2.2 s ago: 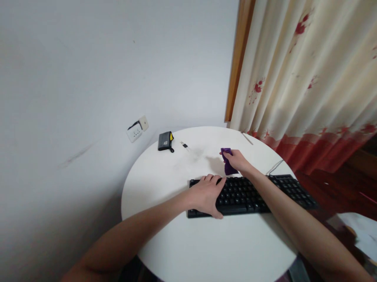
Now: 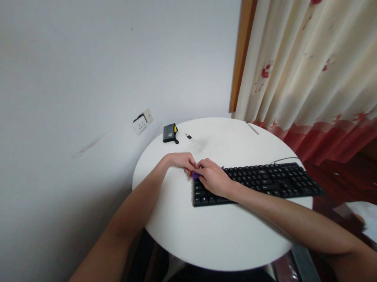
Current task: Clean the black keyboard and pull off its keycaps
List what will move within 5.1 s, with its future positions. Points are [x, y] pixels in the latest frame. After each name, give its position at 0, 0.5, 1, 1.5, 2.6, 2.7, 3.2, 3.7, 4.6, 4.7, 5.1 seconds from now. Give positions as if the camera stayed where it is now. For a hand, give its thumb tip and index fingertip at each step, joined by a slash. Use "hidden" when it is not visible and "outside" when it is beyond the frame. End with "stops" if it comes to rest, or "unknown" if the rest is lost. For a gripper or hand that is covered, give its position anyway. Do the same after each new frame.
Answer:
purple cleaning cloth: [197, 175] [198, 179] [197, 182] [198, 198] [207, 163] [206, 166] [202, 170] [200, 191] [204, 196] [210, 186] [203, 182]
right hand: [200, 176]/[194, 176] [201, 179]/[195, 181] [199, 182]/[193, 184] [199, 198]/[193, 200] [209, 164]/[203, 165] [208, 166]/[204, 167] [206, 171]/[198, 172] [200, 192]/[192, 195] [203, 197]/[197, 203] [204, 184]/[198, 189] [207, 183]/[200, 187]

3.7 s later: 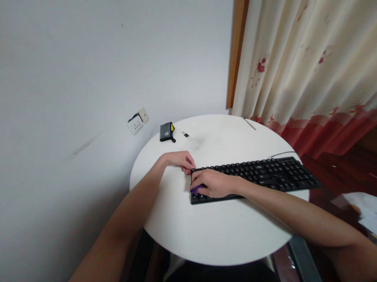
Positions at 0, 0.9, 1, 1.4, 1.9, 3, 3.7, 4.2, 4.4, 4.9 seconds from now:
purple cleaning cloth: [197, 189] [201, 194] [207, 184] [200, 180] [208, 177] [219, 175] [217, 173] [211, 190] [215, 203] [222, 176]
right hand: [197, 190]/[189, 193] [200, 195]/[194, 201] [201, 182]/[195, 187] [204, 180]/[198, 185] [205, 171]/[197, 177] [213, 167]/[207, 168] [211, 164]/[203, 165] [206, 188]/[199, 191] [205, 199]/[196, 204] [217, 166]/[212, 166]

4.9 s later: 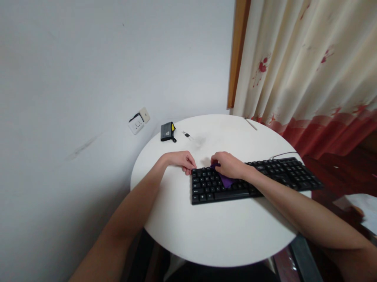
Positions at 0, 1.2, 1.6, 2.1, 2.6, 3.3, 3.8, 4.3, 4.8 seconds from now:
purple cleaning cloth: [223, 176] [206, 170] [215, 183] [215, 185] [218, 181] [213, 203] [211, 192] [219, 173] [209, 195]
left hand: [195, 170]/[196, 172] [195, 170]/[196, 171] [195, 171]/[197, 172] [195, 170]/[197, 170] [195, 170]/[198, 171] [195, 170]/[201, 169] [194, 170]/[202, 166] stops
right hand: [218, 166]/[212, 166] [208, 170]/[202, 172] [207, 173]/[198, 178] [211, 177]/[203, 183] [214, 170]/[206, 176] [209, 189]/[201, 199] [209, 181]/[202, 188] [218, 159]/[212, 162] [204, 186]/[196, 194]

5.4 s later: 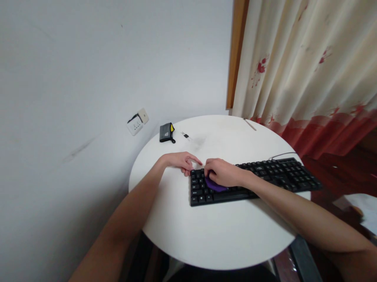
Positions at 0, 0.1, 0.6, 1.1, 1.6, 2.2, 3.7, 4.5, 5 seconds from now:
black keyboard: [256, 180] [256, 180] [256, 180] [256, 180] [256, 180] [256, 180] [247, 178] stops
purple cleaning cloth: [214, 183] [214, 194] [220, 176] [219, 213] [217, 173] [223, 189] [208, 206] [207, 203] [214, 171]
left hand: [193, 171]/[202, 166] [192, 172]/[202, 166] [193, 171]/[202, 165] [193, 171]/[202, 166] [193, 171]/[202, 165] [194, 171]/[200, 168] [191, 167]/[191, 170] stops
right hand: [213, 174]/[207, 180] [210, 185]/[204, 193] [220, 167]/[214, 172] [215, 202]/[210, 213] [218, 165]/[213, 168] [214, 180]/[209, 187] [203, 194]/[193, 200] [204, 196]/[196, 204] [218, 164]/[212, 167]

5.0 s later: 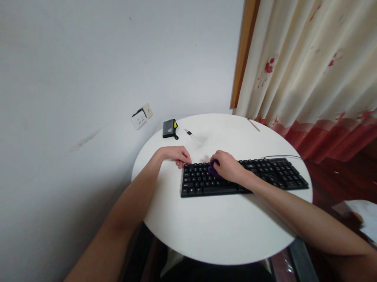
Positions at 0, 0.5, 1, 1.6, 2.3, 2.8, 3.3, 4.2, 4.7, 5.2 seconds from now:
purple cleaning cloth: [213, 168] [201, 200] [206, 176] [219, 166] [212, 181] [208, 178] [225, 164] [230, 168] [213, 201] [226, 170]
right hand: [217, 162]/[211, 164] [200, 189]/[190, 195] [209, 175]/[202, 178] [221, 156]/[215, 158] [213, 169]/[205, 171] [211, 177]/[205, 182] [223, 154]/[216, 155] [230, 156]/[226, 160] [210, 191]/[206, 199] [228, 157]/[223, 160]

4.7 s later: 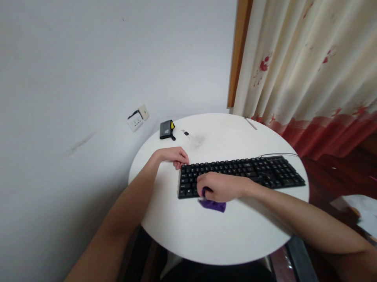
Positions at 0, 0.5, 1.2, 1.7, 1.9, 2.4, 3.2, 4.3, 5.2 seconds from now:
black keyboard: [242, 176] [242, 176] [242, 176] [242, 176] [242, 176] [242, 176] [239, 176] [231, 174] [231, 174]
purple cleaning cloth: [212, 202] [225, 170] [214, 188] [208, 175] [208, 198] [215, 176] [216, 181] [203, 188] [206, 199]
left hand: [189, 163]/[188, 166] [189, 164]/[188, 166] [189, 164]/[188, 166] [189, 164]/[188, 166] [189, 163]/[188, 166] [189, 163]/[188, 166] [202, 168]/[203, 167] [196, 165]/[201, 162] [196, 165]/[201, 162]
right hand: [209, 192]/[205, 200] [226, 157]/[222, 160] [212, 175]/[205, 181] [212, 173]/[206, 178] [205, 187]/[198, 196] [216, 165]/[210, 168] [213, 168]/[205, 172] [204, 181]/[195, 188] [201, 188]/[193, 196]

